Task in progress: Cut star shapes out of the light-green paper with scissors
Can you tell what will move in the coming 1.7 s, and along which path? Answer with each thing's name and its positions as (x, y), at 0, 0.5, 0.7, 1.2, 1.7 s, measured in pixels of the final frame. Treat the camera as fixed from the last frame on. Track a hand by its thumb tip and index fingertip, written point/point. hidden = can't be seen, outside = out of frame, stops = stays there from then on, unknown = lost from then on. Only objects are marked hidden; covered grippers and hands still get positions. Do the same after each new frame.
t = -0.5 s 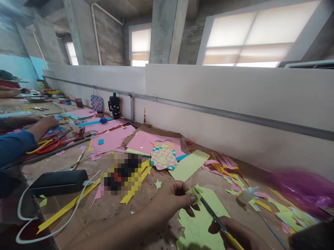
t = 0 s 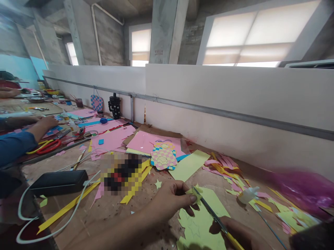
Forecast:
yellow-handled scissors: hidden hidden (234, 218) (230, 226) (231, 218)
small light-green paper star: (196, 195) (197, 202) (205, 229) (210, 238) (197, 198)
left hand: (202, 199)/(193, 201) (199, 210)/(195, 205) (201, 236)/(202, 235) (205, 237)/(205, 235) (206, 202)/(195, 203)

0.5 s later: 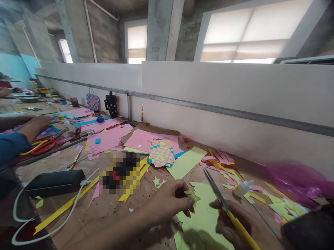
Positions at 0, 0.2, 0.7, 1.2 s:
yellow-handled scissors: hidden (229, 211) (225, 218) (225, 211)
small light-green paper star: (194, 197) (201, 222) (206, 230) (193, 193)
left hand: (195, 204)/(191, 199) (197, 229)/(198, 228) (201, 230)/(201, 228) (201, 197)/(192, 198)

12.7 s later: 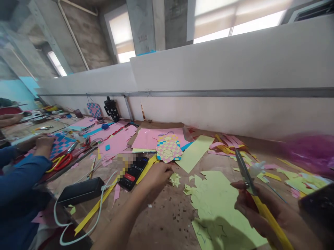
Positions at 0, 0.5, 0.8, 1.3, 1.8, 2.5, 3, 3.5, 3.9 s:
yellow-handled scissors: (254, 194) (264, 214) (262, 217) (278, 223) (273, 219) (252, 220) (236, 228) (238, 231) (239, 232)
light-green paper sheet with star outlines: (222, 210) (222, 210) (215, 210) (229, 193) (222, 175) (202, 177) (200, 173) (205, 177) (203, 178)
left hand: (170, 171)/(172, 177) (174, 170)/(178, 167) (194, 196)/(194, 186) (204, 181)/(200, 183) (206, 179)/(198, 176) (208, 183)/(202, 176) (206, 181)/(201, 178) (211, 188)/(206, 184) (214, 189)/(207, 185)
right hand: (235, 202)/(232, 186) (242, 213)/(247, 200) (243, 212)/(245, 198) (253, 219)/(253, 204) (243, 213)/(252, 202) (238, 225)/(234, 213) (224, 240)/(222, 230) (226, 240)/(221, 229) (229, 246)/(225, 239)

